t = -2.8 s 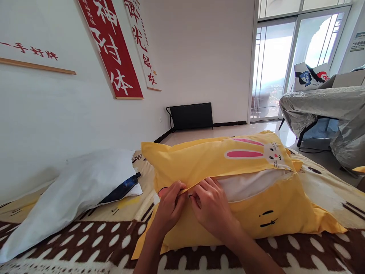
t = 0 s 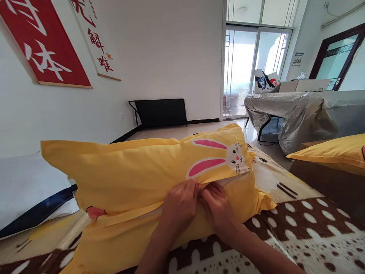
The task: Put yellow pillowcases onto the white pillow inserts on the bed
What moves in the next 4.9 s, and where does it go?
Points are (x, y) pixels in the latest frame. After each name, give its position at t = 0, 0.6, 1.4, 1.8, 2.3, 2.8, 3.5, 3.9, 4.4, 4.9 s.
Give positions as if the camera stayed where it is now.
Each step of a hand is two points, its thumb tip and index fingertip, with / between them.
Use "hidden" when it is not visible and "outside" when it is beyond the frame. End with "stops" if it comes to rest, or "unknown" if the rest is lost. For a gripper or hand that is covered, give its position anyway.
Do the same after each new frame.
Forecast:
pillow in yellow bunny pillowcase: (168, 198) (168, 197) (167, 197) (167, 197) (176, 200) (179, 187) (173, 188) stops
left hand: (195, 186)/(195, 196) (194, 185)/(193, 193) (192, 184)/(190, 193) (191, 184)/(188, 194) (216, 183)/(216, 179) (220, 169)/(222, 174) (223, 169)/(224, 173) (225, 176)/(228, 178) (230, 172)/(232, 179) (233, 177)/(240, 177)
right hand: (204, 200)/(197, 205) (210, 191)/(207, 199) (225, 182)/(225, 189) (224, 179)/(223, 185) (233, 186)/(228, 190) (235, 184)/(232, 192) (236, 177)/(239, 182) (237, 183)/(241, 190) (242, 186)/(249, 194) (249, 181)/(255, 189)

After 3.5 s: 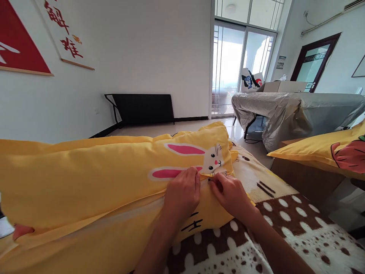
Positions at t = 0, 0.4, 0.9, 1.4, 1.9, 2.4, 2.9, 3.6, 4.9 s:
left hand: (197, 175)/(199, 179) (200, 182)/(203, 185) (206, 177)/(208, 185) (209, 183)/(217, 183) (213, 183)/(217, 183) (213, 183)/(215, 187) (214, 183)/(214, 187) (214, 183)/(215, 185) (207, 182)/(215, 180)
right hand: (213, 182)/(215, 188) (214, 189)/(217, 197) (219, 192)/(225, 202) (226, 186)/(232, 195) (225, 186)/(232, 197) (229, 184)/(236, 193) (234, 181)/(238, 189) (229, 176)/(233, 183) (229, 174)/(229, 176)

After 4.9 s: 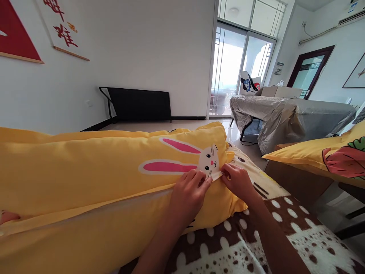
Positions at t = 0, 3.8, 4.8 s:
pillow in yellow bunny pillowcase: (125, 198) (154, 256) (158, 259)
left hand: (202, 181)/(210, 180) outside/(43, 236) (150, 205)/(151, 207)
right hand: (224, 175)/(224, 176) (255, 216)/(246, 203) (162, 208)/(162, 205)

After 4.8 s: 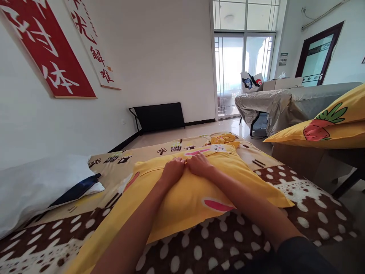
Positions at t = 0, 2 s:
pillow in yellow bunny pillowcase: (191, 189) (185, 195)
left hand: (183, 163)/(184, 167) (158, 161)/(156, 164)
right hand: (190, 164)/(190, 165) (202, 151)/(203, 151)

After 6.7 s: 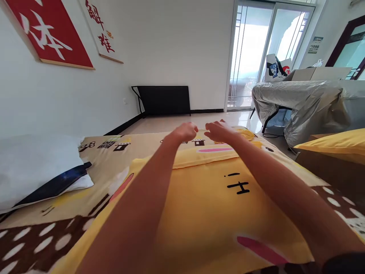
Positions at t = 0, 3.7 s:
pillow in yellow bunny pillowcase: (202, 209) (203, 197)
right hand: (208, 136)/(209, 134) (200, 143)/(200, 142)

